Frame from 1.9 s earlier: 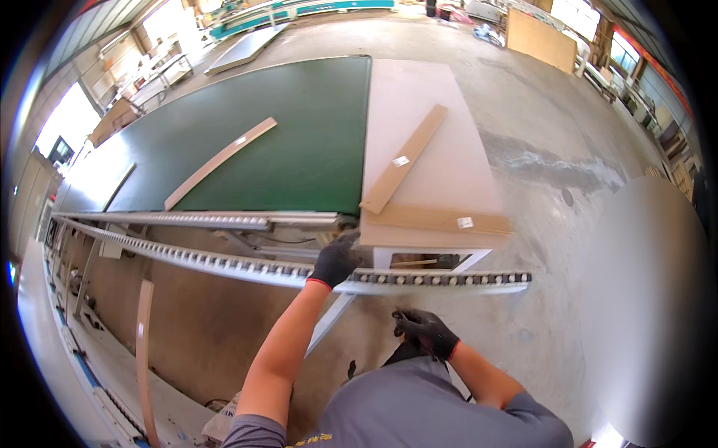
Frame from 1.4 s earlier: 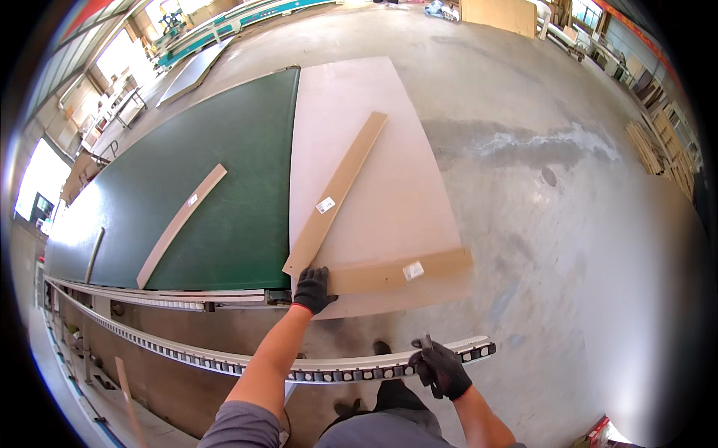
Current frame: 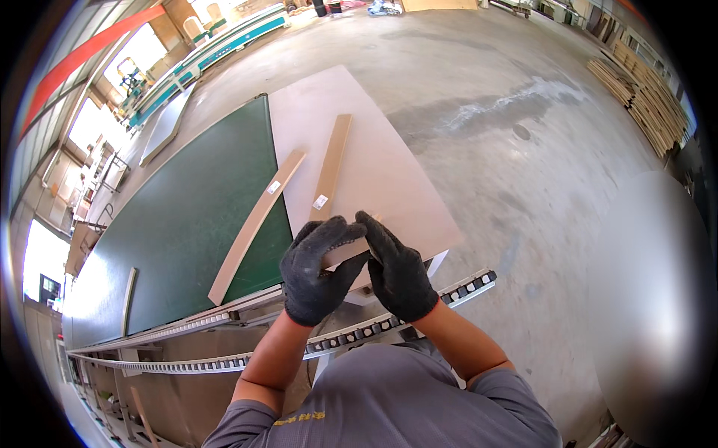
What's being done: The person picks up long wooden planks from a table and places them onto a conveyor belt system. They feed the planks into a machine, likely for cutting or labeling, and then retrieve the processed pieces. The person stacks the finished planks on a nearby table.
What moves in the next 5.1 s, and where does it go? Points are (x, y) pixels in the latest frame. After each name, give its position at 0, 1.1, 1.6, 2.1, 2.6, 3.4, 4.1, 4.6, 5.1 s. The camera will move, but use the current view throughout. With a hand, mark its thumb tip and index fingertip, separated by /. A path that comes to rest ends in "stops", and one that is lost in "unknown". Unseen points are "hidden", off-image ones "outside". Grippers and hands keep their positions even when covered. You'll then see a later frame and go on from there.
short wooden plank with label: (350, 246) (306, 306) outside outside outside outside outside stops
short wooden plank with label: (128, 301) (128, 301) (128, 301) (128, 301) (128, 301) (128, 301) (128, 301) (294, 227) (293, 243)
long wooden plank with label: (254, 224) (254, 224) (254, 224) (254, 224) (254, 224) (254, 224) (254, 224) (254, 224) (332, 203)
left hand: (359, 252)/(345, 220) (332, 390)/(308, 375) outside outside outside outside (254, 398)/(241, 389) (275, 289)/(254, 270) (291, 304)/(273, 292)
right hand: (378, 256)/(363, 213) (339, 285)/(321, 296) (334, 447)/(295, 435) outside outside outside (313, 411)/(318, 410) (372, 341)/(365, 339) (323, 281)/(316, 274)

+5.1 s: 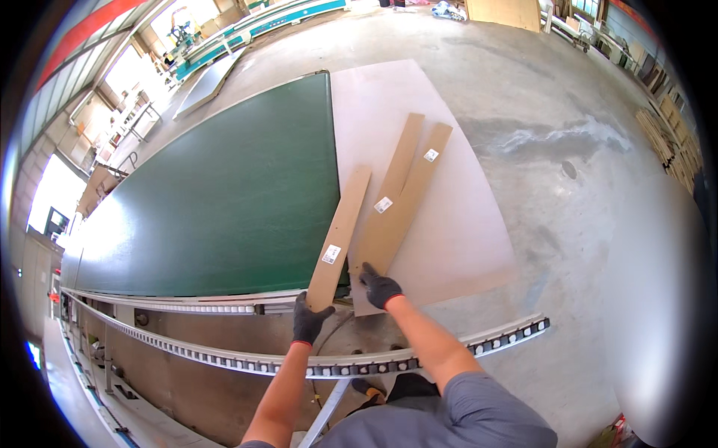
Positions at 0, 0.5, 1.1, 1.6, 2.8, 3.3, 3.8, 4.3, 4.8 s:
short wooden plank with label: (339, 239) (320, 267) (353, 298) (372, 315) outside outside outside outside (135, 432)
long wooden plank with label: (405, 211) (422, 199) stops
left hand: (328, 309)/(309, 291) (295, 308)/(261, 285) (363, 342)/(354, 333) (387, 372)/(401, 361) outside outside outside outside (253, 437)/(246, 429)
right hand: (367, 289)/(361, 280) (359, 297)/(352, 275) (379, 335)/(372, 304) (406, 319)/(406, 290) outside outside outside outside outside/(296, 446)

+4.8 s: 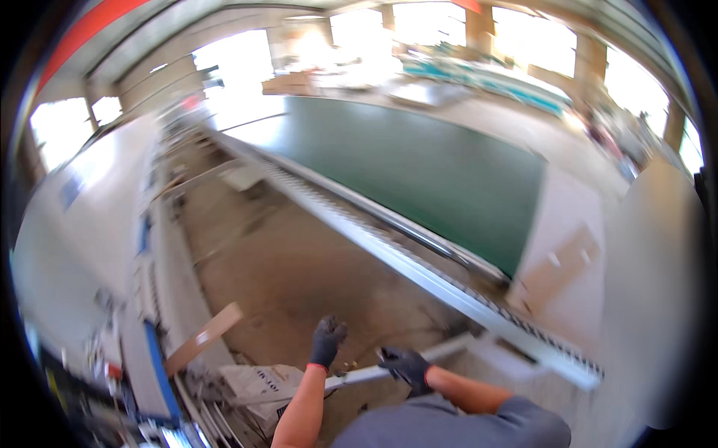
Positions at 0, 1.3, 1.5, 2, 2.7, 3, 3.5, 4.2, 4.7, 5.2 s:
long wooden plank with label: (563, 274) (566, 260) (576, 268) (589, 289) (553, 290) (490, 239) (278, 419) (228, 417) (208, 386) (315, 265)
left hand: (345, 327)/(340, 318) (585, 249)/(588, 212) (609, 264)/(628, 227) (619, 297)/(636, 282) (537, 304)/(539, 279) (384, 325)/(369, 320) (269, 425)/(266, 424) (228, 427)/(220, 437) (212, 396)/(202, 402) (259, 369)/(262, 370)
right hand: (382, 364)/(382, 361) (596, 260)/(606, 240) (608, 271)/(621, 247) (615, 302)/(629, 280) (574, 283)/(555, 271) (474, 287)/(483, 265) (367, 397)/(342, 381) (299, 391)/(271, 379) (273, 362)/(249, 350) (339, 388)/(334, 382)

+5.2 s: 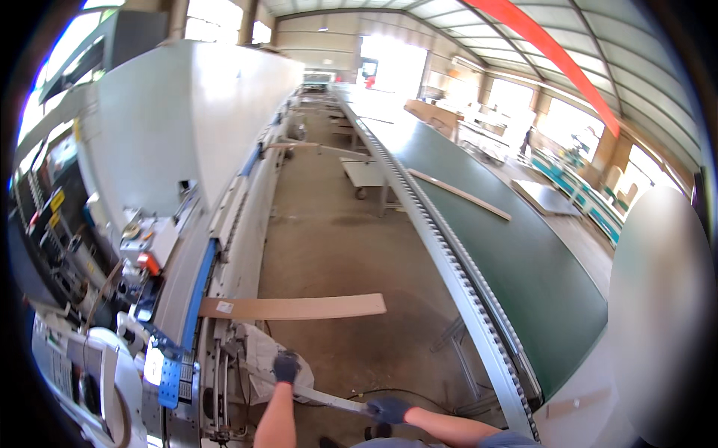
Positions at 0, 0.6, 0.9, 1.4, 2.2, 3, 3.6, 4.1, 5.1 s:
long wooden plank with label: (578, 403) (578, 403) (578, 404) (593, 388) (614, 425) (573, 412) (362, 409) (267, 424) (257, 359)
left hand: (296, 355)/(298, 357) (530, 417)/(537, 400) (530, 422)/(541, 402) (563, 374)/(559, 355) unknown
right hand: (371, 417)/(367, 410) (509, 447)/(497, 446) outside (580, 434)/(584, 424) unknown

